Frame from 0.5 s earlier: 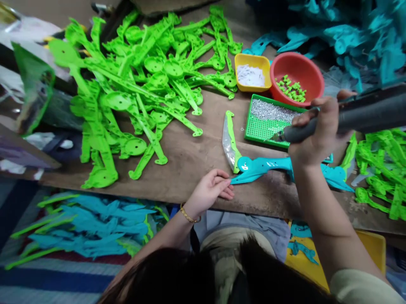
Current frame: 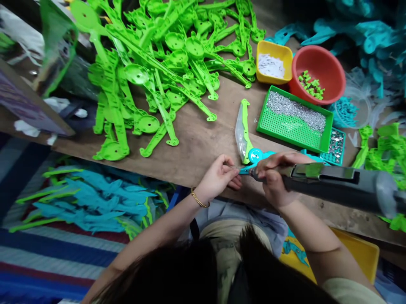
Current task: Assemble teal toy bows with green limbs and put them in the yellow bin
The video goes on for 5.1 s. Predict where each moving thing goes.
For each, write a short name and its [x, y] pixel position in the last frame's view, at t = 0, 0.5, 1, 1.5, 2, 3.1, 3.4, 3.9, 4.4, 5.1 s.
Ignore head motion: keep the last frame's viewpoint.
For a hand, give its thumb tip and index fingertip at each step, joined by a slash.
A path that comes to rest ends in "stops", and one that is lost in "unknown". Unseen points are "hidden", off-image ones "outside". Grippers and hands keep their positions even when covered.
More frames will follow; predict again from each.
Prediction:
grey electric screwdriver: [378, 124] [368, 143] [357, 95] [349, 97] [386, 153] [364, 103] [362, 105] [396, 150] [358, 146] [373, 99]
teal toy bow with green limbs: [298, 162] [302, 166] [301, 165] [301, 167] [302, 169] [298, 164] [304, 165] [301, 168] [299, 167] [303, 166]
left hand: [245, 169]/[231, 165] [242, 170]/[231, 166] [272, 169]/[270, 152] [270, 168]/[262, 153] [274, 167]/[265, 151] [265, 168]/[266, 150] [255, 165]/[251, 148] [254, 171]/[257, 156] [255, 169]/[259, 158] [260, 167]/[256, 173]

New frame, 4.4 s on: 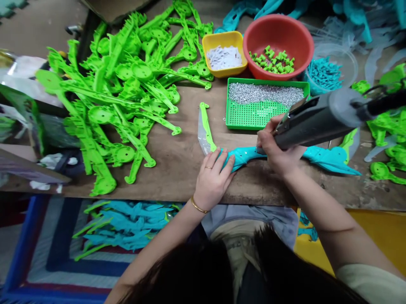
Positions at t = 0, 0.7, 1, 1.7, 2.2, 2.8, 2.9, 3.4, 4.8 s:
grey electric screwdriver: [317, 121] [330, 56] [325, 65] [384, 117] [356, 111] [331, 57] [329, 56] [336, 58] [399, 112]
teal toy bow with green limbs: [279, 155] [281, 154] [279, 155] [279, 156] [279, 156] [266, 155] [266, 154] [265, 155] [257, 161]
left hand: [234, 169]/[236, 157] [236, 167]/[236, 173] [234, 168]/[235, 174] [260, 161]/[253, 148] [258, 158]/[251, 147] [275, 169]/[263, 140] [274, 169]/[262, 140] [276, 165]/[265, 145] [264, 182]/[262, 145]
right hand: [255, 133]/[263, 125] [286, 63]/[287, 65] [284, 71]/[284, 70] [315, 123]/[332, 109] [289, 125]/[298, 119] [288, 63]/[287, 67] [286, 64]/[288, 67] [294, 60]/[303, 60] [311, 111]/[340, 92]

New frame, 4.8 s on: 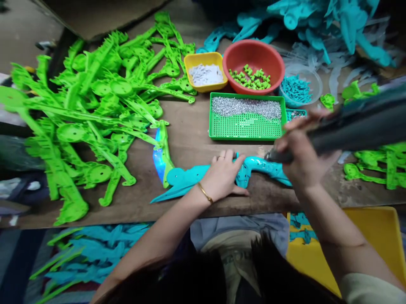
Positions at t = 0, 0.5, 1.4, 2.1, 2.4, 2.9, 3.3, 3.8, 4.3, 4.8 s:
grey electric screwdriver: [346, 128] [296, 81] [322, 145] [294, 79] [292, 79] [353, 153] [328, 137] [301, 74] [299, 74] [351, 151]
left hand: [250, 191]/[247, 155] [257, 170]/[245, 158] stops
right hand: [281, 127]/[303, 110] [261, 86]/[265, 84] [268, 147]/[277, 139] [259, 83]/[262, 86] [260, 77]/[267, 82] [293, 150]/[297, 142] [273, 142]/[283, 139] [265, 78]/[268, 85] [263, 81]/[267, 88] [312, 142]/[326, 135]

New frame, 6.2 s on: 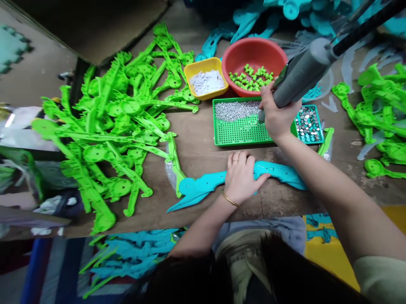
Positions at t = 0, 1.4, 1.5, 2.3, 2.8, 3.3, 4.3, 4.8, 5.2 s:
grey electric screwdriver: [299, 78] [391, 136] [394, 116] [375, 64] outside outside [368, 84] outside [374, 113]
teal toy bow with green limbs: [251, 173] [240, 168] [240, 168] [239, 169] [241, 167] [240, 167] [243, 168] [239, 166] [239, 167]
left hand: [269, 174]/[255, 160] [299, 179]/[299, 189] [300, 179]/[299, 190] [299, 181]/[298, 190] [297, 179]/[300, 189] [296, 179]/[300, 189] [291, 181]/[291, 184] [302, 184]/[293, 157] [304, 181]/[294, 158]
right hand: [263, 87]/[266, 88] [316, 148]/[327, 138] [318, 136]/[328, 123] [320, 72]/[320, 69] [364, 195]/[389, 183] [331, 180]/[339, 167] [329, 86]/[325, 83] [371, 179]/[395, 161] unknown

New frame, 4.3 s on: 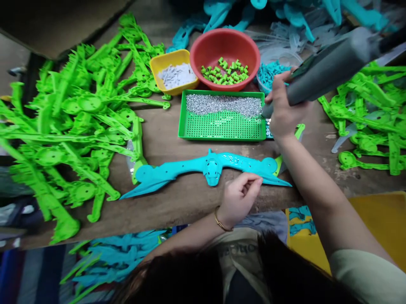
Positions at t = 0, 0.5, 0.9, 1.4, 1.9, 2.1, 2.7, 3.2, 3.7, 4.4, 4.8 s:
grey electric screwdriver: [320, 73] [383, 189] [318, 106] [268, 43] [248, 58] [255, 51] [394, 143] [358, 100] [277, 55] [292, 57] outside
teal toy bow with green limbs: [212, 167] [212, 165] [212, 166] [212, 168] [214, 169] [213, 169] [205, 172] stops
left hand: [260, 179]/[262, 181] [278, 180]/[268, 154] [279, 177]/[269, 155] [277, 182]/[269, 156] [280, 183]/[270, 158] [277, 186]/[268, 159] [276, 191]/[277, 167] [275, 191]/[277, 167] [276, 188]/[278, 168] [275, 186]/[277, 168] [273, 191]/[275, 167]
right hand: [281, 76]/[284, 74] [322, 173]/[344, 154] unknown

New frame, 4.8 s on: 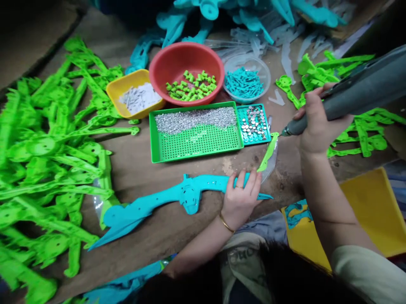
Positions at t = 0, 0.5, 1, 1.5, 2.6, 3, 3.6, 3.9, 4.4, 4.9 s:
grey electric screwdriver: [352, 91] [346, 84] [328, 86] [308, 103] [286, 102] stops
teal toy bow with green limbs: [189, 193] [191, 192] [192, 194] [197, 190] [195, 194] [188, 228] [164, 297] [193, 227] [251, 272] outside
left hand: [262, 196]/[260, 173] [262, 194]/[259, 173] [269, 195]/[262, 172] [218, 178]/[201, 175] [233, 193]/[224, 175] [252, 210]/[264, 199] [276, 243]/[301, 241] unknown
right hand: [311, 92]/[324, 82] [299, 96]/[299, 98] [289, 97]/[295, 87] [263, 157]/[277, 128] [261, 193]/[260, 176] [283, 221]/[287, 222] [318, 230]/[313, 214] [346, 202]/[340, 188] unknown

